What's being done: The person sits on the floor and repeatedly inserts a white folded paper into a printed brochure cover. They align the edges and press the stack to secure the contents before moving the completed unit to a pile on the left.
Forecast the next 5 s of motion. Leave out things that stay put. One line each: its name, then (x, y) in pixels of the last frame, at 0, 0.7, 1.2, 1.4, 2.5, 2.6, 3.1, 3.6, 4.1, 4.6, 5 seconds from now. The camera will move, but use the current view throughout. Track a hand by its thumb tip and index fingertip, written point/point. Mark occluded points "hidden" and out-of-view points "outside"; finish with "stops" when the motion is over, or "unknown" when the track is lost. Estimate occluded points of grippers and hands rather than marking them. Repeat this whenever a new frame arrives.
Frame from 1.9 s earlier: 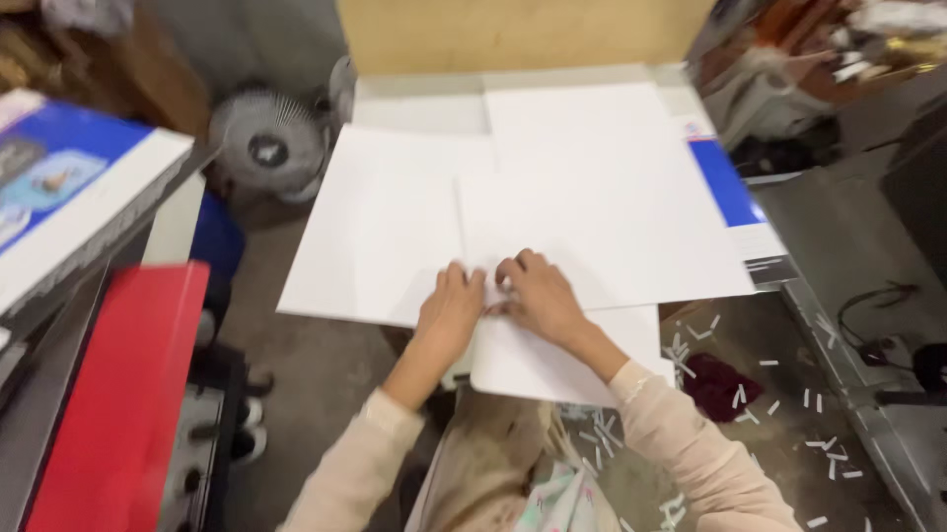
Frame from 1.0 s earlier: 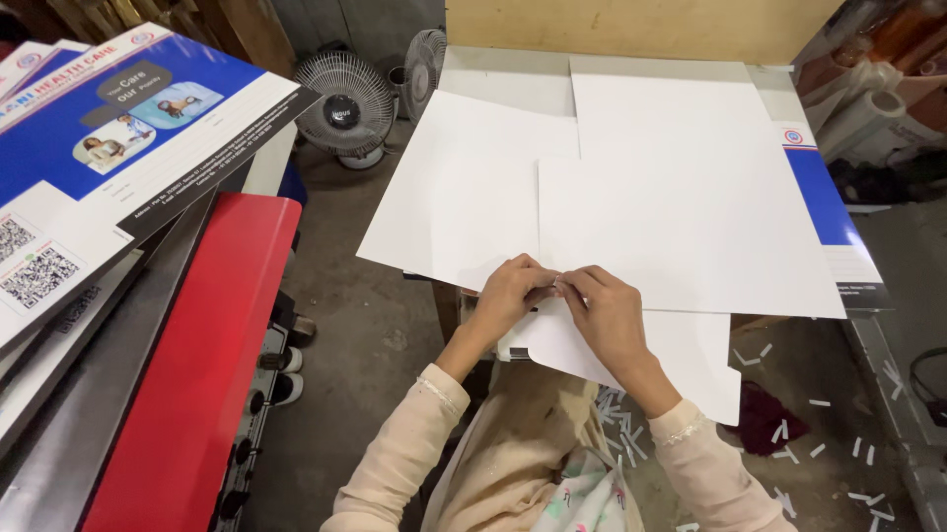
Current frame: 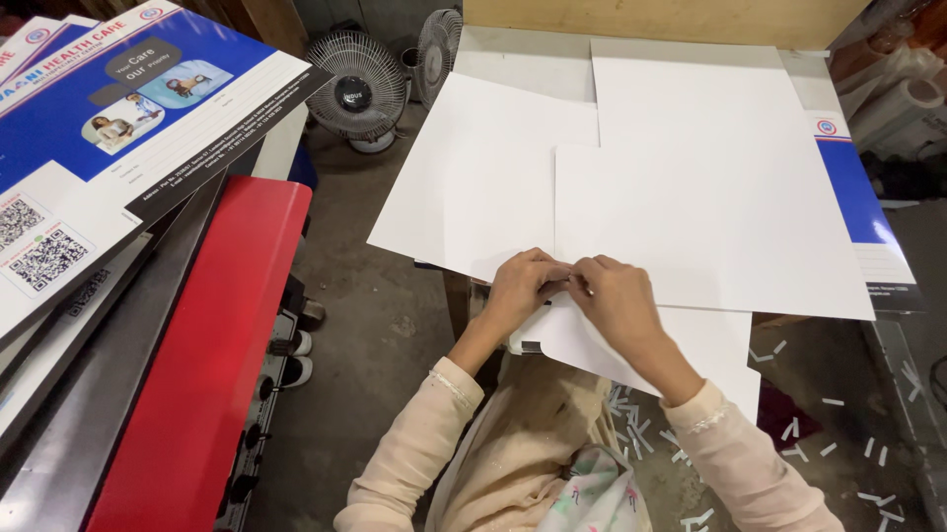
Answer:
printed blue and white brochure folder: (706, 189) (722, 202) (573, 187) (538, 185) (538, 189) (542, 189) (561, 206) (447, 26) (57, 207) (96, 183) (96, 183)
printed blue and white brochure folder: (522, 199) (522, 199) (522, 199) (522, 199) (522, 199) (522, 199) (522, 199) (522, 199) (522, 199) (574, 239) (554, 192)
left hand: (565, 286)/(575, 273) (596, 296)/(583, 291) (553, 266)/(543, 257) (555, 247)/(539, 223) (639, 309)/(650, 268) (638, 306)/(648, 264) (622, 352)/(622, 272) (384, 103)/(421, 106) (266, 349)/(239, 311) (573, 428)/(567, 334) (608, 276)/(590, 271)
right hand: (573, 282)/(578, 277) (628, 334)/(638, 319) (715, 323)/(723, 317) (705, 292)/(714, 291) (760, 273)/(798, 190) (703, 255)/(758, 185) (666, 343)/(676, 313) (476, 208)/(452, 150) (192, 257)/(98, 266) (659, 433)/(638, 318) (650, 281)/(670, 275)

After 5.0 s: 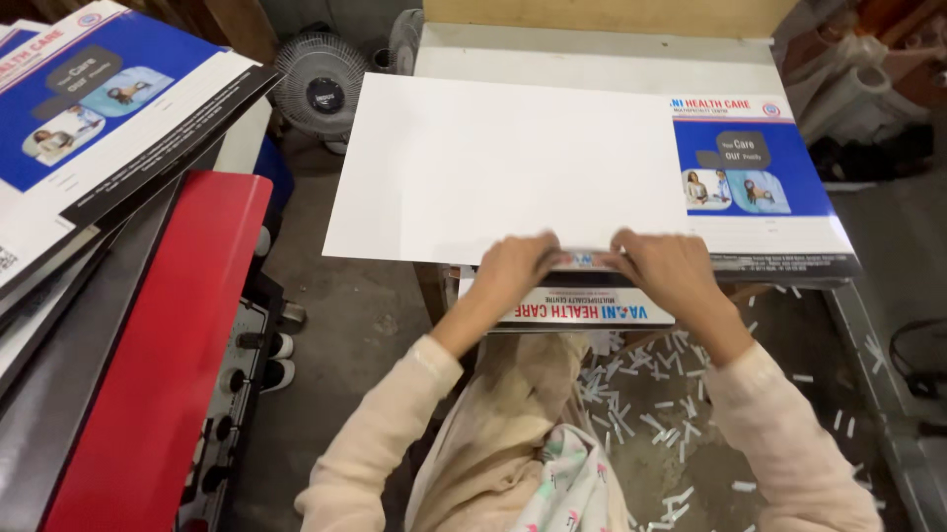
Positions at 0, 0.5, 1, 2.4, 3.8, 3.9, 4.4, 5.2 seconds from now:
printed blue and white brochure folder: (511, 177) (510, 173) (597, 199) (609, 149) (614, 170) (614, 169) (616, 170) (565, 182)
left hand: (565, 258)/(549, 254) (547, 243)/(530, 205) (519, 197)/(506, 204) (518, 303)/(523, 266) (528, 301)/(535, 286) (530, 301)/(536, 287) (530, 298)/(528, 286) (618, 340)/(605, 330)
right hand: (604, 261)/(623, 254) (657, 224)/(667, 185) (686, 355)/(686, 352) (537, 283)/(538, 273) (544, 286)/(542, 277) (545, 284)/(541, 275) (552, 289)/(555, 279) (638, 330)/(641, 322)

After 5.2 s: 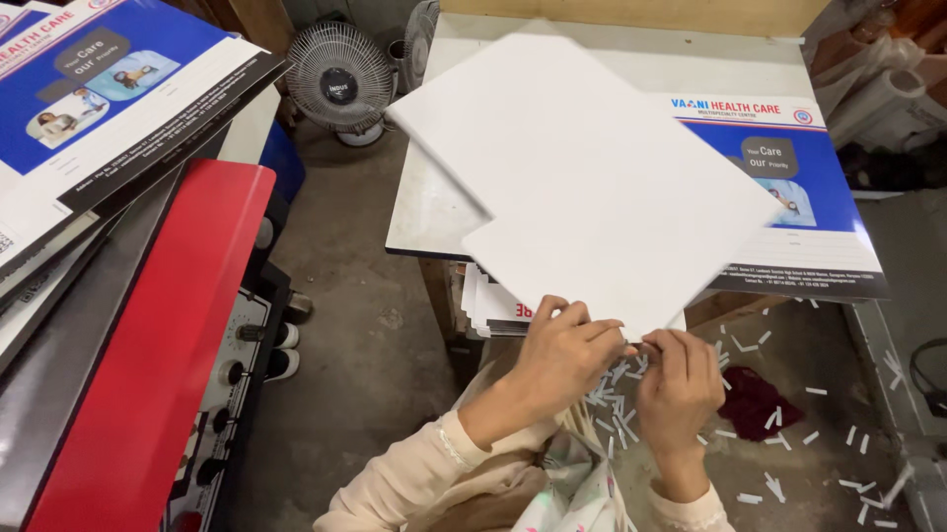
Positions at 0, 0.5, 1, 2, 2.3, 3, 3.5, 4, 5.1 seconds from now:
printed blue and white brochure folder: (580, 185) (494, 153) (498, 151) (509, 155) (522, 58) (1, 198) outside stops
printed blue and white brochure folder: (747, 170) (747, 170) (747, 170) (747, 170) (747, 170) (747, 170) (747, 170) (597, 230) (473, 161)
left hand: (629, 351)/(615, 340) (519, 220)/(490, 195) (520, 209)/(493, 203) (565, 284)/(548, 203) (515, 107)/(520, 95) (242, 329)/(223, 297) (470, 303)/(450, 270) (506, 327)/(508, 316) (543, 214)/(523, 199)
right hand: (650, 341)/(653, 333) (660, 270)/(668, 269) (484, 302)/(497, 220) (639, 261)/(628, 242) (564, 250)/(637, 155) (166, 234)/(51, 225) (596, 360)/(578, 267) (597, 275)/(590, 264) (597, 218)/(611, 205)

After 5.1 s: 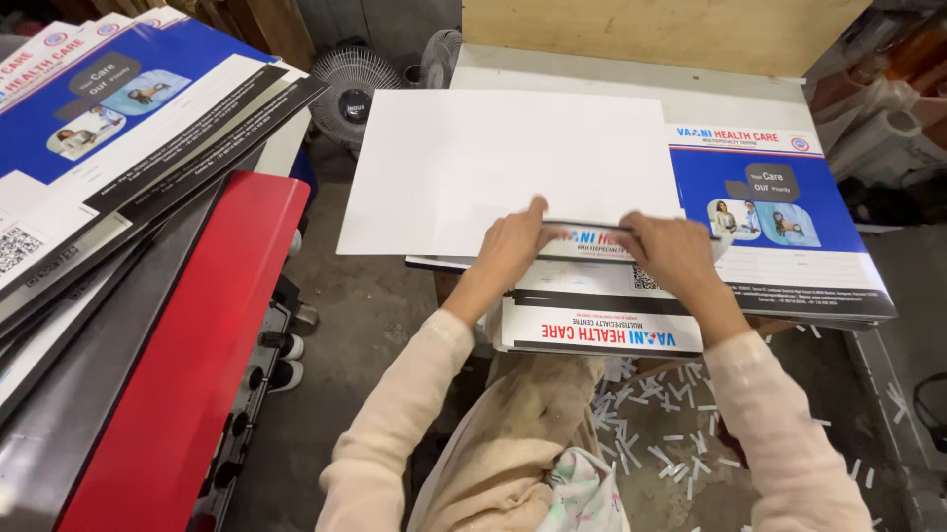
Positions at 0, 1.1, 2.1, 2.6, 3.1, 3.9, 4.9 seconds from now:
printed blue and white brochure folder: (515, 177) (664, 232) (524, 123) (534, 136) (544, 159) (518, 162) (526, 175)
left hand: (560, 235)/(540, 220) (576, 188)/(587, 176) (542, 304)/(535, 282) (533, 307)/(496, 249) (540, 304)/(545, 285) (530, 311)/(541, 303) (591, 318)/(591, 311)
right hand: (613, 240)/(626, 229) (759, 357)/(755, 354) (547, 295)/(547, 290) (539, 291)/(546, 275) (559, 290)/(559, 277) (554, 300)/(547, 290) (611, 312)/(613, 303)

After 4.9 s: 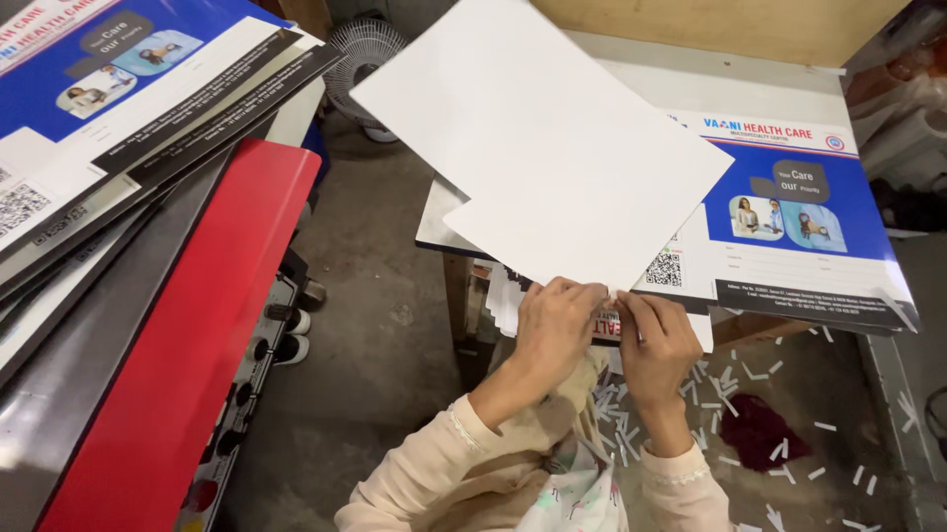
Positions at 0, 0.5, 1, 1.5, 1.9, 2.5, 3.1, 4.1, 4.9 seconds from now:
printed blue and white brochure folder: (547, 148) (509, 157) (501, 156) (496, 155) (505, 157) (563, 189) (591, 91) (62, 148) (62, 148)
printed blue and white brochure folder: (718, 229) (718, 229) (718, 229) (718, 229) (718, 229) (718, 229) (718, 229) (718, 229) (680, 179)
left hand: (600, 309)/(600, 301) (540, 218)/(513, 196) (537, 233)/(522, 202) (649, 286)/(642, 229) (547, 241)/(524, 191) (612, 359)/(622, 277) (498, 150)/(511, 153) (328, 352)/(318, 306) (680, 377)/(634, 276)
right hand: (621, 304)/(624, 295) (672, 272)/(679, 278) (533, 307)/(575, 201) (674, 204)/(675, 168) (737, 203)/(693, 173) (629, 377)/(644, 323) (539, 309)/(641, 216) (386, 260)/(358, 177) (697, 233)/(685, 229)

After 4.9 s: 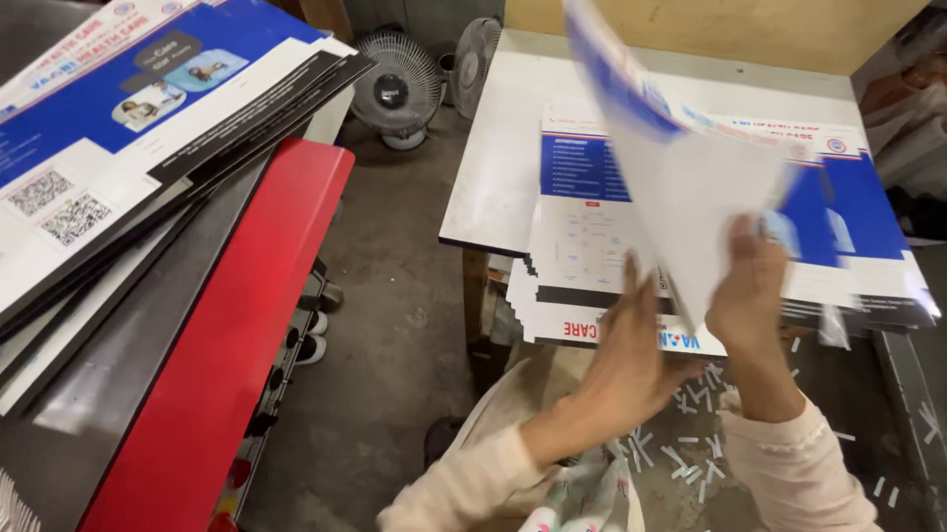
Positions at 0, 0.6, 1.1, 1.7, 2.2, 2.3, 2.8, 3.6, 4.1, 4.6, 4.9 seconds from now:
printed blue and white brochure folder: (695, 177) (576, 159) (548, 167) (562, 170) (721, 134) (738, 147) (729, 183) (725, 192) stops
left hand: (697, 370)/(651, 270) (594, 252)/(621, 238) (619, 241)/(604, 196) (554, 247)/(543, 232) (571, 111)/(569, 72) (538, 146)/(525, 121) (585, 269)/(571, 225) (600, 276)/(593, 264) (595, 282)/(598, 269) (597, 287)/(598, 276) (595, 282)/(597, 268)
right hand: (713, 229)/(700, 226) (687, 291)/(838, 247) (626, 239)/(637, 204) (732, 303)/(735, 285) (631, 316)/(612, 287) (621, 291)/(598, 269) (599, 273)/(616, 256) (608, 269)/(607, 259) (599, 270)/(600, 266) (599, 273)/(601, 267) (603, 282)/(616, 276)

